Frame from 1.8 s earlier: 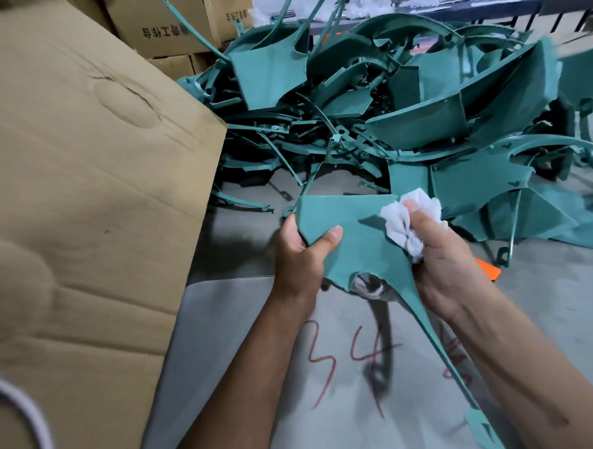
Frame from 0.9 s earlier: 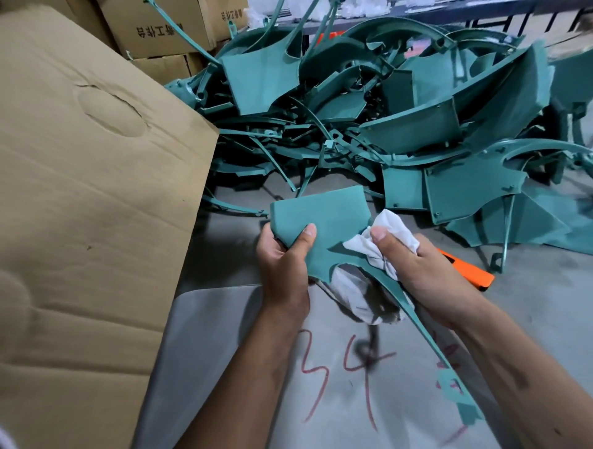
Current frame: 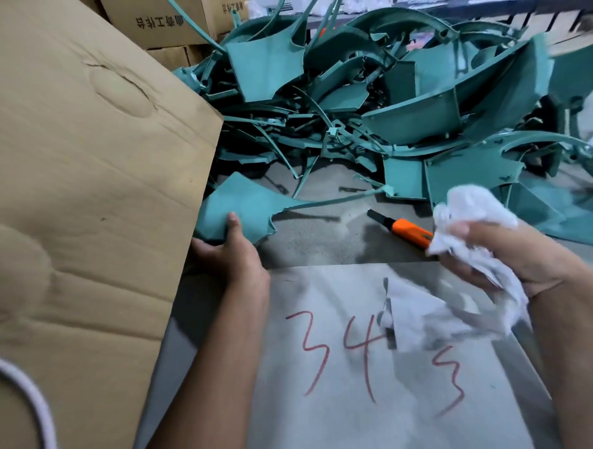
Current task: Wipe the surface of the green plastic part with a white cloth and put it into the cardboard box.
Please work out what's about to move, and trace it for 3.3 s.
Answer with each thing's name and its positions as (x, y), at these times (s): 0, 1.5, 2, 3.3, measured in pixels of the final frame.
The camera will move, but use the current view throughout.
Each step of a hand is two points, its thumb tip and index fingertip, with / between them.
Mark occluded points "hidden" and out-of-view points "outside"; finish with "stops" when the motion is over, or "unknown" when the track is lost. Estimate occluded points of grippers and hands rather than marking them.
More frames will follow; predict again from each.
green plastic part with a long thin arm: (243, 207) (368, 213) (292, 194) (334, 198)
white cloth: (468, 264) (429, 231) (462, 222) (376, 313)
left hand: (232, 212)/(192, 227) (348, 246)/(351, 218) (290, 223)/(286, 206) (284, 209)/(314, 226)
right hand: (440, 232)/(451, 246) (444, 181)/(439, 192) (508, 172)/(485, 193) (364, 206)/(384, 237)

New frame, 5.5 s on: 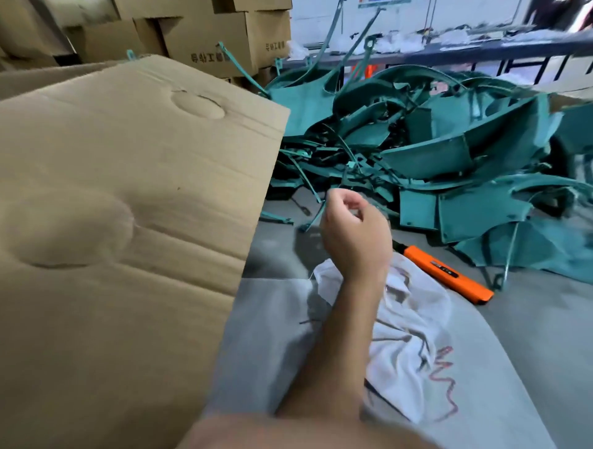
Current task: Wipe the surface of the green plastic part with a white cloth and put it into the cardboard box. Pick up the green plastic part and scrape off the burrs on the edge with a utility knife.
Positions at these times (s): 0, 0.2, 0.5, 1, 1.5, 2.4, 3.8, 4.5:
green plastic part with a long thin arm: (514, 246) (514, 246) (514, 246) (412, 244) (338, 222) (316, 224) (320, 236) (320, 240)
orange utility knife: (443, 272) (443, 272) (443, 272) (443, 272) (443, 272) (391, 233) (370, 247) (396, 228)
left hand: (357, 212)/(363, 203) (335, 214)/(340, 209) (319, 233)/(317, 225) (323, 228)/(325, 212) (343, 233)/(322, 218) (285, 201)/(292, 220) (300, 202)/(305, 226) (302, 205)/(308, 228)

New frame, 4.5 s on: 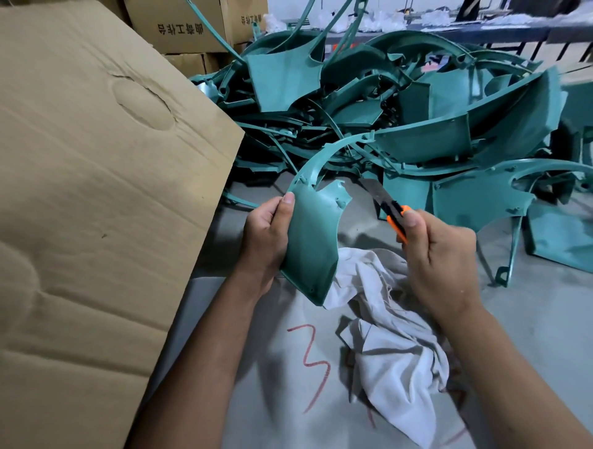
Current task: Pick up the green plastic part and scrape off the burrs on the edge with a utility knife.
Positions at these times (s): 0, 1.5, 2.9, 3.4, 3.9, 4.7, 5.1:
green plastic part with a long thin arm: (313, 236) (319, 260) (295, 242) (294, 245) (293, 248) (322, 241) (355, 231)
orange utility knife: (398, 219) (380, 234) (392, 222) (444, 205) (466, 204) (484, 201) (410, 221)
left hand: (289, 192)/(296, 220) (328, 215)/(327, 240) (316, 225)/(319, 244) unknown
right hand: (414, 207)/(412, 249) (391, 214)/(398, 256) (385, 218)/(394, 234) (439, 203)/(446, 225) (465, 199)/(464, 222) (478, 198)/(482, 210) (373, 228)/(384, 213)

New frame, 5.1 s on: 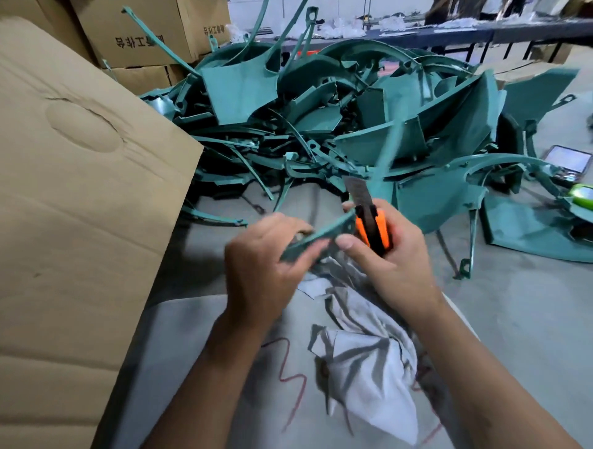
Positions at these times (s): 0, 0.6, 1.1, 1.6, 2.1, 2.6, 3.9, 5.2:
green plastic part with a long thin arm: (320, 239) (304, 208) (310, 212) (314, 230) (289, 221) (293, 233) (327, 236) (302, 197)
orange utility knife: (372, 225) (364, 226) (374, 214) (441, 192) (359, 219) (412, 202) (388, 229) (374, 244)
left hand: (320, 232)/(303, 232) (285, 223)/(294, 204) (288, 227)/(296, 214) (293, 239)/(302, 232) (277, 231)/(278, 234) (275, 243)/(278, 235) (295, 237)/(301, 219) (258, 211)/(266, 210)
right hand: (336, 234)/(346, 219) (359, 221)/(362, 236) (367, 211)/(381, 239) (437, 189)/(444, 221) (352, 218)/(362, 240) (408, 198)/(416, 225) (360, 228)/(358, 230) (354, 234)/(373, 260)

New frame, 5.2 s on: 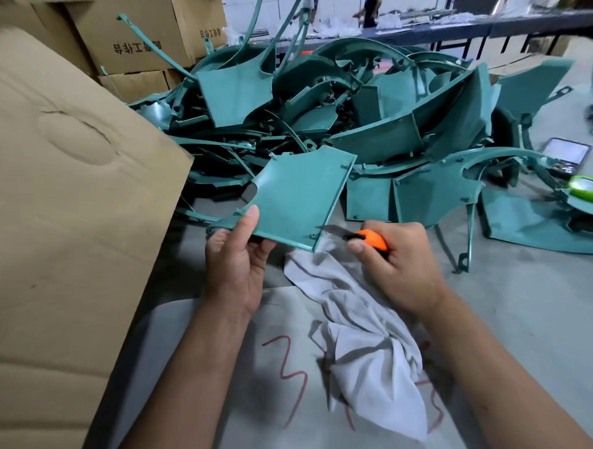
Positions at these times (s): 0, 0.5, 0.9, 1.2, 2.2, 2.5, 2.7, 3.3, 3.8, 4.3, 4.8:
green plastic part with a long thin arm: (298, 196) (305, 208) (296, 220) (292, 222) (366, 297) (360, 208) (353, 189) (349, 170) (329, 147) (334, 160) (333, 168)
orange utility knife: (371, 241) (405, 213) (399, 211) (381, 225) (434, 214) (431, 222) (411, 217) (420, 203) (379, 211) (429, 203) (371, 218)
left hand: (256, 211)/(263, 210) (262, 217)/(268, 217) (255, 220)/(266, 212) (247, 219)/(263, 212) (321, 274)/(322, 259) (311, 243)/(322, 237) (310, 229)/(322, 222) (279, 223)/(287, 213) (270, 217)/(279, 207) (254, 210)/(267, 205) (260, 214)/(274, 206)
right hand: (350, 231)/(370, 257) (387, 201)/(411, 242) (387, 204)/(400, 235) (366, 220)/(387, 250) (454, 171)/(406, 211) (471, 180)/(398, 196) (365, 226)/(387, 235) (412, 186)/(408, 208) (371, 209)/(380, 237) (423, 196)/(430, 229) (363, 218)/(376, 237)

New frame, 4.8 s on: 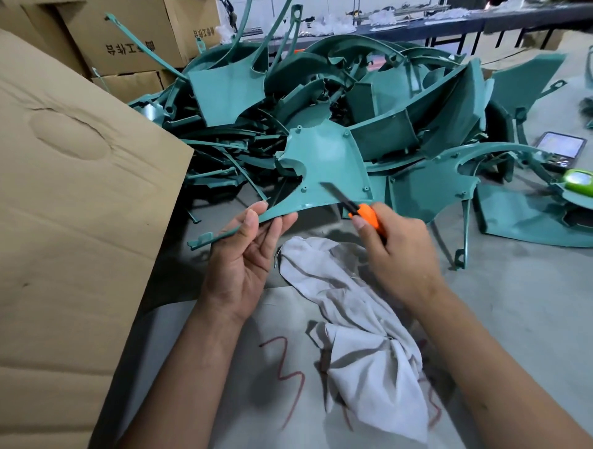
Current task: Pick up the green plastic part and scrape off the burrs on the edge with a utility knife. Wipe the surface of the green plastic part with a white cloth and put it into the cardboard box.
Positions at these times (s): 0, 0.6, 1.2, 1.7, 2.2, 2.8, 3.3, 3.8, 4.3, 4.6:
green plastic part with a long thin arm: (326, 167) (295, 158) (289, 170) (316, 226) (342, 224) (312, 203) (290, 210) (282, 208) (326, 225) (327, 234)
white cloth: (363, 329) (363, 329) (344, 297) (410, 196) (335, 273) (359, 222) (331, 229) (386, 222) (379, 217) (384, 224)
orange utility knife: (365, 217) hidden hidden (444, 278) stops
left hand: (254, 215)/(268, 206) (239, 212)/(243, 199) (246, 213)/(245, 210) (288, 229)/(294, 220) (308, 225)/(312, 218) (293, 224)/(310, 240) (300, 232)/(292, 235) (246, 215)/(261, 214) (290, 224)/(295, 226) (296, 227)/(303, 229)
right hand: (358, 216)/(372, 235) (363, 225)/(387, 203) (357, 276)/(358, 275) (471, 182)/(477, 155) (332, 234)/(346, 238) (405, 182)/(391, 201) (330, 220)/(348, 214) (411, 220)/(422, 212) (356, 204)/(353, 198) (356, 213)/(353, 208)

